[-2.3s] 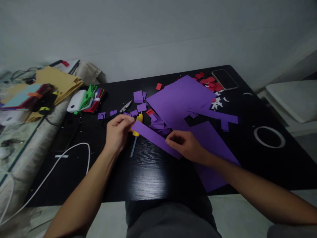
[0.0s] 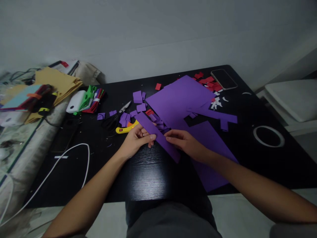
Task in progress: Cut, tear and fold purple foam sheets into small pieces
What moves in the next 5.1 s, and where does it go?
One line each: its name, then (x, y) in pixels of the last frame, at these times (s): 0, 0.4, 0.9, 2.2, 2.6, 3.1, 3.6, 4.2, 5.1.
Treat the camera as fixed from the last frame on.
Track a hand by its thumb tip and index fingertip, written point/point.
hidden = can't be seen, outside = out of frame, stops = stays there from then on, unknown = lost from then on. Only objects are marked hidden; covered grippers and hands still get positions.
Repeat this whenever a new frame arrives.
long folded purple foam strip: (158, 135) (154, 133) (162, 139) (159, 163) (158, 163) (159, 161) (159, 157) (158, 158) (151, 156)
left hand: (156, 135)/(156, 127) (159, 138)/(155, 129) (155, 135)/(154, 134) (161, 144)/(159, 142) (162, 136)/(160, 137) (163, 136)/(161, 138) (162, 135)/(162, 137) (165, 138)/(162, 138) (165, 140)/(160, 138)
right hand: (164, 139)/(163, 140) (162, 149)/(161, 137) (170, 140)/(165, 135) (164, 141)/(165, 139) (163, 139)/(167, 140) (163, 143)/(166, 139) (165, 140)/(168, 135) (162, 148)/(166, 138) (165, 141)/(165, 128)

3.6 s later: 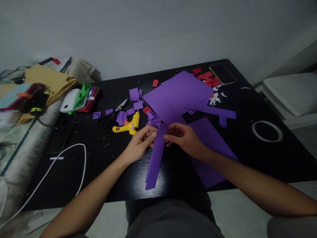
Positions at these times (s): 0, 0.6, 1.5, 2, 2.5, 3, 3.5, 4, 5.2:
long folded purple foam strip: (157, 155) (156, 156) (148, 154) (149, 152) (149, 148) (149, 146) (149, 148) (148, 150) (143, 165)
left hand: (159, 133)/(159, 135) (162, 137)/(160, 136) (162, 138)/(158, 136) (160, 137)/(158, 137) (162, 141)/(157, 136) (162, 143)/(156, 135) (158, 138)/(159, 143) (163, 152)/(159, 148) (163, 141)/(160, 145)
right hand: (162, 138)/(166, 133) (160, 147)/(164, 136) (163, 139)/(162, 126) (165, 131)/(167, 129) (168, 129)/(168, 126) (164, 138)/(166, 127) (167, 131)/(168, 125) (166, 131)/(168, 125) (162, 141)/(163, 138)

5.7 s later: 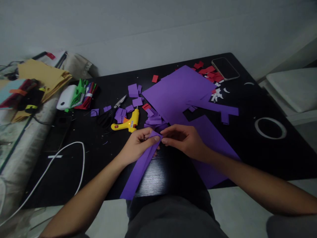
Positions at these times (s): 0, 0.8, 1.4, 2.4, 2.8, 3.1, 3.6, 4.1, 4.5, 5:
long folded purple foam strip: (142, 165) (142, 167) (141, 165) (141, 166) (142, 167) (144, 168) (145, 167) (146, 161) (145, 163) (146, 158)
right hand: (161, 142)/(161, 135) (161, 142)/(161, 139) (162, 142)/(162, 140) (162, 140)/(162, 139) (162, 140)/(164, 142) (161, 141)/(164, 142) (161, 139)/(164, 141) (163, 134)/(165, 136) stops

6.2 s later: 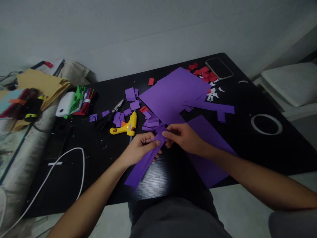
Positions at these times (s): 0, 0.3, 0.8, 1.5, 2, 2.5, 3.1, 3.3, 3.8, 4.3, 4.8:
long folded purple foam strip: (147, 157) (148, 157) (148, 160) (148, 160) (148, 161) (153, 148) (154, 148) (154, 148) (157, 140) (159, 139) (161, 136)
right hand: (159, 134)/(165, 138) (159, 139)/(163, 141) (158, 140)/(167, 144) (158, 143)/(163, 145) (160, 140)/(164, 145) (165, 127)/(169, 135) (158, 142)/(164, 146) (158, 142)/(164, 146) (159, 136)/(166, 140) (158, 139)/(163, 143) (158, 140)/(161, 143)

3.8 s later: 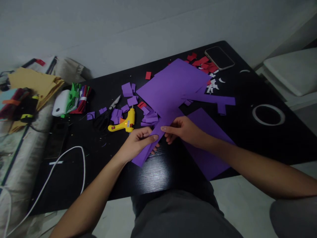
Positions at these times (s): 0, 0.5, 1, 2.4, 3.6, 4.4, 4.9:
long folded purple foam strip: (156, 136) (158, 134) (159, 131) (167, 122) (171, 117) (173, 115) (173, 114)

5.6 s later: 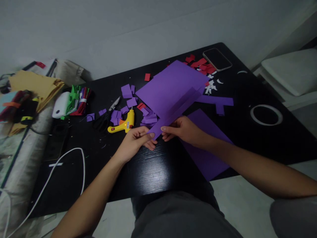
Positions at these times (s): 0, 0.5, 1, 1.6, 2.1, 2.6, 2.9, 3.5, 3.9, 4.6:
long folded purple foam strip: (173, 113) (172, 112) (170, 115) (166, 118) (162, 126) (158, 131) (157, 131) (154, 135) (155, 146) (158, 165)
left hand: (157, 134)/(154, 138) (158, 135)/(155, 137) (158, 134)/(156, 136) (158, 135)/(156, 137) (160, 137)/(157, 138) (159, 136)/(156, 139) (159, 136)/(154, 140) (159, 136)/(152, 140) (160, 138)/(152, 141) (151, 130)/(149, 134)
right hand: (157, 131)/(162, 133) (159, 130)/(162, 132) (157, 132)/(159, 135) (157, 131)/(160, 132) (155, 136)/(159, 136) (157, 130)/(163, 132) (157, 132)/(162, 133) (156, 131)/(162, 132) (156, 141)/(162, 141) (157, 164)/(165, 164)

